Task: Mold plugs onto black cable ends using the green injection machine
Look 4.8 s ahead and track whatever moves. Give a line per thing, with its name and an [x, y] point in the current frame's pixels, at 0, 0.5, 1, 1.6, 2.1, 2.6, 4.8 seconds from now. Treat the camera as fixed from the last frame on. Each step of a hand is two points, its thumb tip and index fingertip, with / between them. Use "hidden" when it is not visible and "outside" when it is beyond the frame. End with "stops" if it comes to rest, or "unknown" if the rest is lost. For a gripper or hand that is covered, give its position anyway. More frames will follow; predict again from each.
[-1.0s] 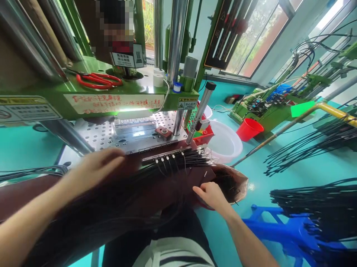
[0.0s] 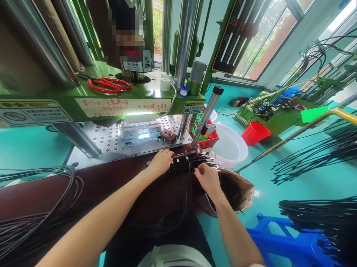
metal connector jig bar: [175, 156] [175, 155] [175, 155] [176, 155] [175, 155] [167, 158] [151, 134]
bunch of black cables with metal connectors: [182, 171] [181, 170] [181, 169] [182, 169] [181, 170] [178, 174] [152, 149]
left hand: [172, 158]/[174, 155] [172, 157]/[174, 156] [171, 157]/[174, 156] [171, 157]/[174, 156] [171, 158]/[175, 155] [174, 214]/[171, 211] [148, 130]/[148, 133]
right hand: [196, 167]/[198, 171] [192, 172]/[187, 162] [190, 171]/[185, 164] [191, 170]/[186, 164] [190, 162]/[185, 161] [190, 149]/[183, 151] [155, 124]/[156, 126]

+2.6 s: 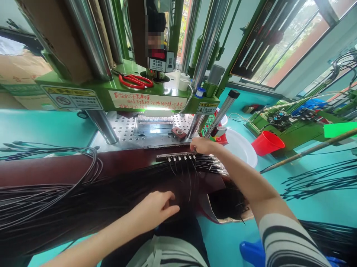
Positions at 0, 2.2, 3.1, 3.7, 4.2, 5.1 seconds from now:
metal connector jig bar: [176, 155] [163, 131] [158, 128] hidden hidden hidden
bunch of black cables with metal connectors: [184, 171] [163, 145] [163, 143] [165, 143] [165, 145] [164, 142]
left hand: [178, 208]/[176, 205] [161, 126]/[161, 130] [151, 125]/[150, 126] [165, 129]/[165, 131] [165, 129]/[165, 132] unknown
right hand: [198, 149]/[192, 151] [168, 122]/[168, 124] [166, 132]/[169, 133] unknown

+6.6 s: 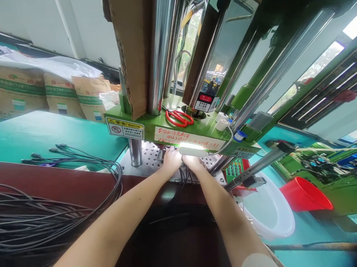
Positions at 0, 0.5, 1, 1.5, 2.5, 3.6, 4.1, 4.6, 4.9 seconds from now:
metal connector jig bar: hidden hidden hidden hidden [174, 151] [183, 154] [183, 154] hidden hidden
bunch of black cables with metal connectors: [185, 176] [184, 175] [184, 174] [183, 176] [186, 188] stops
left hand: [180, 155]/[181, 153] [182, 158]/[180, 152] [182, 157]/[179, 153] [178, 157]/[176, 149] [181, 199]/[183, 187] unknown
right hand: [182, 150]/[179, 150] [190, 158]/[189, 158] [186, 156]/[186, 155] [183, 156]/[183, 155] [180, 136]/[176, 137] outside/[232, 256] outside/[232, 250] [234, 266]/[230, 247] [232, 266]/[232, 249]

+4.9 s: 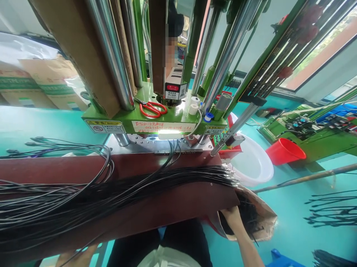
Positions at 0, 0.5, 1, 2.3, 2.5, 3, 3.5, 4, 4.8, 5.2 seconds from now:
bunch of black cables with metal connectors: hidden hidden hidden [227, 179] [229, 179] [229, 192] [228, 191] [219, 201] [208, 205] [194, 193]
right hand: [219, 203]/[219, 194] [218, 204]/[219, 195] [223, 204]/[220, 193] [230, 206]/[225, 185] [233, 175]/[225, 165] [233, 180]/[223, 177] [228, 183]/[220, 180] [214, 205]/[199, 203] [213, 183]/[196, 171] [199, 166]/[190, 155]

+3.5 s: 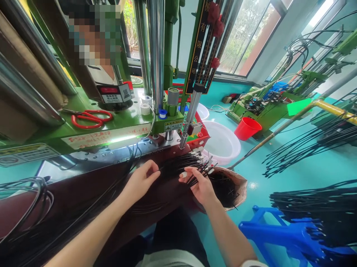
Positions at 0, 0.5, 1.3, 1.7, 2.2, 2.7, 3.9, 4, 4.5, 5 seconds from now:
metal connector jig bar: [136, 157] [136, 157] [136, 157] [136, 157] [150, 159] [178, 159] [175, 159] [175, 159] [176, 159] [167, 164]
bunch of black cables with metal connectors: [195, 175] [183, 188] [176, 196] [162, 189] [147, 192] [171, 182] [167, 181] [167, 181] [151, 181] [161, 183]
left hand: [159, 171]/[157, 174] [171, 250]/[179, 215] [182, 187]/[182, 193] [166, 182]/[167, 183] [154, 183]/[152, 191] [182, 179]/[177, 184] [178, 179]/[173, 185] [177, 179]/[173, 186] [156, 172]/[158, 176] [173, 178]/[168, 186]
right hand: [193, 168]/[186, 168] [174, 194]/[160, 197] [171, 174]/[155, 168] [161, 162]/[150, 153] [170, 162]/[168, 162] [186, 171]/[181, 174] [185, 175]/[179, 168] [184, 176]/[178, 169] [185, 175]/[180, 168] [181, 180]/[175, 173]

